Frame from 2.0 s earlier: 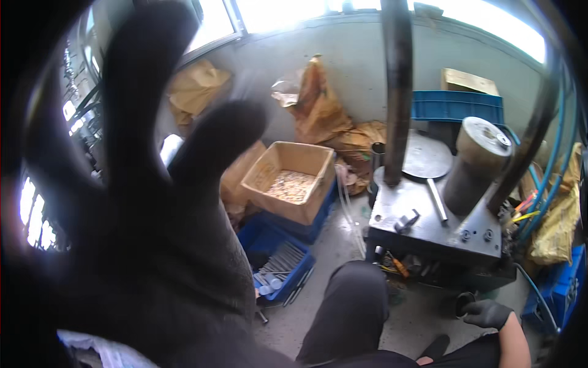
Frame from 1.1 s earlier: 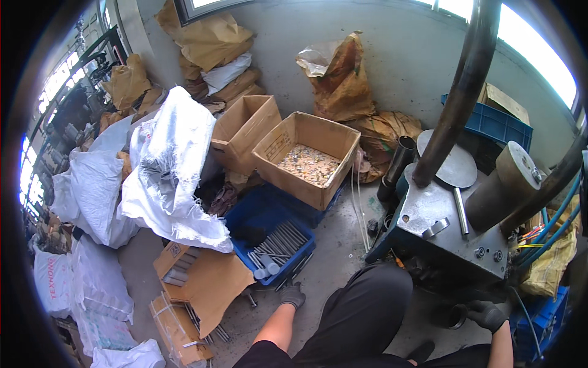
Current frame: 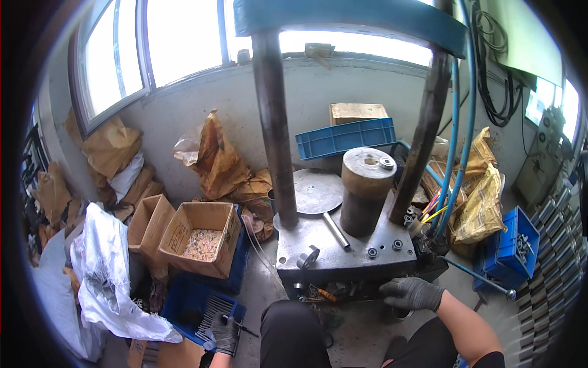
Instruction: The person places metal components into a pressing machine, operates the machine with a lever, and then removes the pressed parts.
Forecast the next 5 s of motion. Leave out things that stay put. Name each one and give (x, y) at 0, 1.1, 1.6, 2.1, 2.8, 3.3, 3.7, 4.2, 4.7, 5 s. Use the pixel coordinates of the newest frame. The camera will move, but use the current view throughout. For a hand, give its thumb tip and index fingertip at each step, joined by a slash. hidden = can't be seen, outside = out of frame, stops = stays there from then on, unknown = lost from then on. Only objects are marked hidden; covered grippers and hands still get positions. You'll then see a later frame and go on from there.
stepped steel shaft: (241, 327) (357, 237) (388, 256) (407, 256) (422, 253) (402, 265) (398, 275) (377, 276) (362, 279) (355, 273)
spoked metal wheel: (308, 257) (308, 257) (308, 257) (330, 264) (363, 275) (359, 268) (365, 270) (383, 308) (379, 308) (371, 296)
small ball bearing: (397, 245) (398, 238) (405, 246) (412, 254) (433, 251) (408, 265) (393, 268) (376, 272) (359, 272) (351, 265)
left hand: (232, 319)/(229, 318) (359, 255)/(358, 249) (371, 275)/(370, 265) (322, 256)/(317, 236) (363, 269)/(362, 262) (357, 262)/(356, 254) (363, 266)/(360, 255) (386, 301)/(388, 294) (377, 298)/(385, 302) (365, 285)/(374, 287)
right hand: (389, 302)/(383, 290) (398, 241)/(400, 240) (397, 250)/(396, 242) (417, 244)/(407, 248) (441, 238)/(429, 239) (410, 257)/(404, 250) (392, 275)/(388, 264) (388, 269)/(384, 258) (390, 272)/(387, 266) (386, 277)/(383, 271)

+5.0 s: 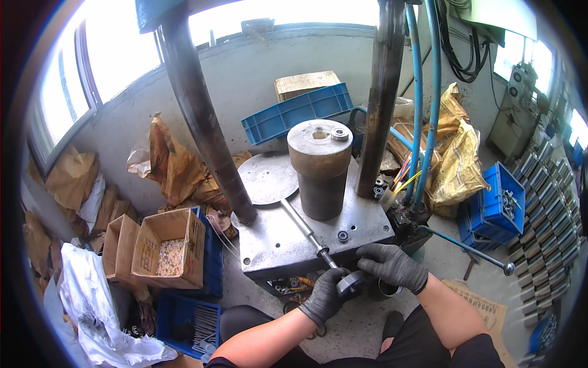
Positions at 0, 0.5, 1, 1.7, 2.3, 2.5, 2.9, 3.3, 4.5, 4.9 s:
stepped steel shaft: (329, 260) (317, 257) (292, 205) (303, 98) (309, 103) (314, 104) (318, 100) hidden (318, 99) (318, 102)
spoked metal wheel: (350, 284) (333, 278) (308, 217) (317, 126) (320, 128) (325, 127) stops
steel sleeve tube: (296, 218) (289, 210) (234, 168) (281, 55) (300, 65) (305, 64) (310, 60) stops
small ball bearing: (322, 252) (311, 248) (306, 187) (299, 87) (308, 97) (314, 97) (318, 92) hidden (317, 92) (318, 95)
blue press lever with ball knob: (467, 247) (467, 247) (467, 247) (467, 247) (445, 235) (452, 243) (449, 258) stops
left hand: (342, 272)/(352, 272) (334, 264)/(337, 267) (312, 209)/(310, 201) (319, 113)/(309, 118) (326, 112)/(314, 110) (330, 109)/(317, 102) (326, 100)/(313, 84) (320, 86)/(323, 101) (323, 107)/(311, 79) (325, 107)/(313, 85)
right hand: (362, 263)/(358, 255) (358, 273)/(357, 261) (358, 279)/(355, 266) (357, 295)/(351, 285) (458, 280)/(457, 255) (472, 279)/(471, 261) (461, 308)/(462, 302) (462, 305)/(465, 301) (463, 301)/(470, 299) (463, 302)/(471, 299)

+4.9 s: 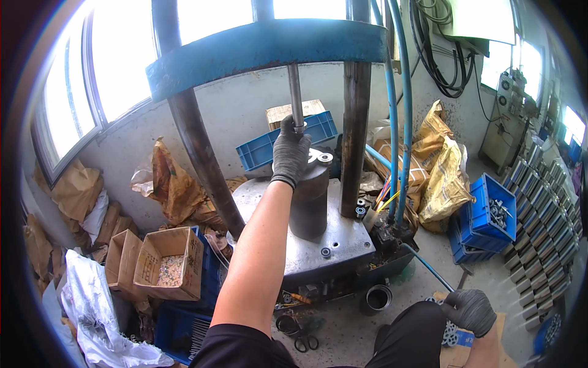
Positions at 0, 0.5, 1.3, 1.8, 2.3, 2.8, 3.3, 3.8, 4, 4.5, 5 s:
stepped steel shaft: (300, 133) hidden hidden hidden (302, 150) (301, 144) (301, 145) (302, 145) (302, 146) (302, 149) (302, 152)
steel sleeve tube: (295, 94) (295, 99) (296, 97) (296, 101) (297, 108) stops
small ball bearing: (300, 127) hidden hidden hidden (301, 137) hidden hidden hidden hidden hidden (300, 143)
blue press lever with ball knob: (432, 270) (437, 244) (433, 271) (433, 270) (435, 268) (435, 265) (435, 266) (436, 267) (435, 264) (443, 232) (439, 210)
left hand: (306, 138)/(296, 118) (306, 138)/(298, 129) (313, 133)/(303, 129) (302, 132)/(301, 129) (291, 131)/(295, 127) (296, 123)/(302, 133) (297, 123)/(303, 133) (297, 124)/(303, 132) (297, 124)/(303, 133) (294, 122)/(303, 133) (272, 123)/(281, 130)
right hand: (444, 310)/(452, 307) (470, 225)/(469, 217) (448, 317)/(447, 312) (449, 315)/(449, 312) (451, 310)/(451, 305) (452, 302)/(448, 294) (451, 304)/(448, 296) (452, 305)/(448, 296) (454, 296)/(450, 287) (468, 194)/(468, 190) (452, 152)/(451, 147)

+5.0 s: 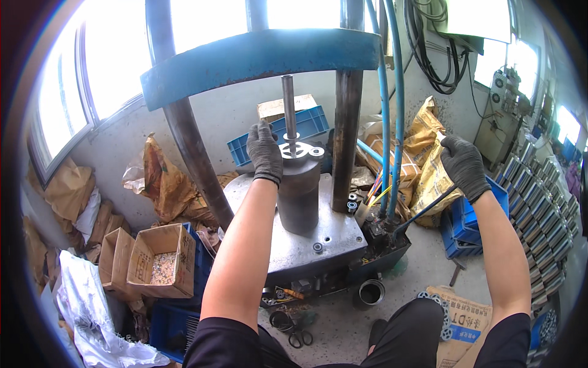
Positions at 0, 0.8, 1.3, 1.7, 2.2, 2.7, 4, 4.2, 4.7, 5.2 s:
spoked metal wheel: (294, 150) (294, 150) (294, 150) (294, 150) (294, 150) (294, 151) (275, 142) (278, 141) (291, 132) (286, 130)
steel sleeve tube: (289, 106) (289, 106) (289, 106) (289, 106) (289, 106) (285, 107) (220, 142) (223, 136) (242, 103) (237, 101)
small ball bearing: (291, 137) (291, 137) (291, 137) (291, 137) (291, 137) hidden (256, 143) (260, 139) hidden hidden
small ball bearing: (318, 247) (321, 247) (326, 264) (332, 281) hidden hidden hidden hidden hidden hidden
blue press lever with ball knob: (432, 205) (437, 231) (441, 254) (441, 254) (441, 254) (441, 254) (441, 254) (441, 254) (441, 254) (437, 248)
left hand: (265, 118)/(273, 126) (321, 253)/(315, 241) (324, 261)/(325, 255) (330, 276)/(331, 263) (292, 186)/(288, 171) (299, 141)/(291, 135) (266, 131)/(253, 130) (273, 132)/(260, 130) (291, 123)/(278, 121) (282, 121)/(272, 120)
right hand: (445, 148)/(444, 143) (458, 204)/(459, 200) (370, 284)/(368, 271) (331, 290)/(329, 276) (340, 267)/(342, 257) (344, 266)/(345, 257) (306, 156)/(311, 145) (301, 158)/(308, 141) (331, 190)/(328, 176) (455, 258)/(458, 255)

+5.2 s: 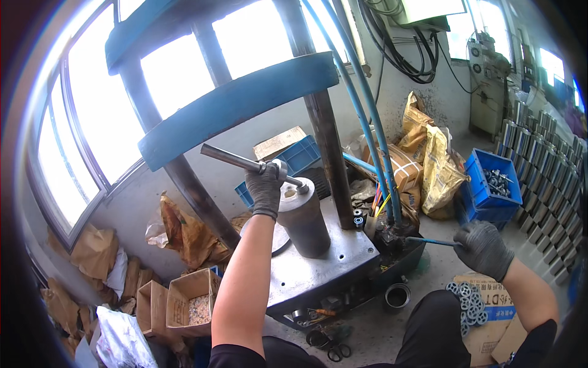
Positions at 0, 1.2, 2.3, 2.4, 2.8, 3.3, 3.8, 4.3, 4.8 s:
spoked metal wheel: (278, 171) (288, 163) (299, 153) stops
steel sleeve tube: (229, 158) (251, 131) (276, 110) stops
blue press lever with ball knob: (439, 242) (428, 203) (425, 244) (426, 244) (428, 246) (437, 255) (432, 249) (428, 214) (433, 250)
left hand: (273, 164)/(264, 165) (283, 155)/(278, 152) (298, 148)/(284, 142) (297, 147)/(285, 143) (296, 149)/(285, 143) (294, 144)/(288, 142) (292, 147)/(282, 144) (293, 146)/(285, 143) (295, 145)/(287, 142)
right hand: (458, 247)/(461, 243) (421, 158)/(424, 158) (442, 263)/(438, 251) (445, 265)/(440, 255) (448, 266)/(443, 258) (459, 285)/(456, 278) (457, 270)/(454, 263) (430, 163)/(425, 145) (460, 272)/(452, 264)

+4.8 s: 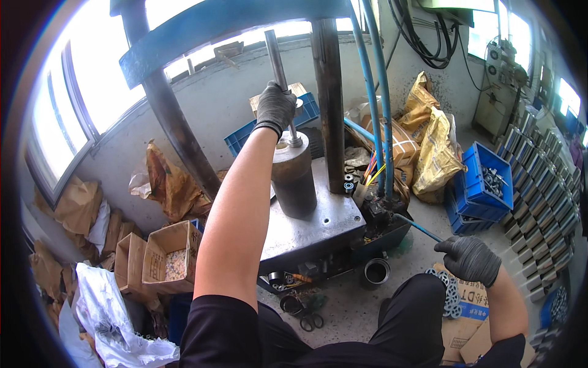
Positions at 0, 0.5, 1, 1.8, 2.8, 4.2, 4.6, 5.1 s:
spoked metal wheel: (296, 104) (296, 106) (296, 105) (295, 105) (296, 105) (297, 106) (298, 105) (292, 146)
steel sleeve tube: (276, 58) (277, 60) (276, 59) (275, 60) (276, 60) (277, 59) (278, 61) (284, 163)
blue press lever with ball knob: (424, 230) (424, 234) (425, 237) (426, 223) (422, 232) (423, 236) (423, 196) (419, 185)
left hand: (293, 96)/(285, 92) (292, 100)/(284, 95) (289, 98)/(283, 94) (290, 98)/(282, 95) (291, 97)/(284, 94) (293, 97)/(283, 93) (293, 97)/(283, 94) (298, 142)/(289, 137)
right hand: (448, 259)/(441, 249) (446, 268)/(439, 260) (444, 275)/(441, 268) (452, 219)/(448, 212) (444, 261)/(440, 252) (444, 269)/(439, 262) (446, 140)/(444, 135) (428, 129)/(429, 127)

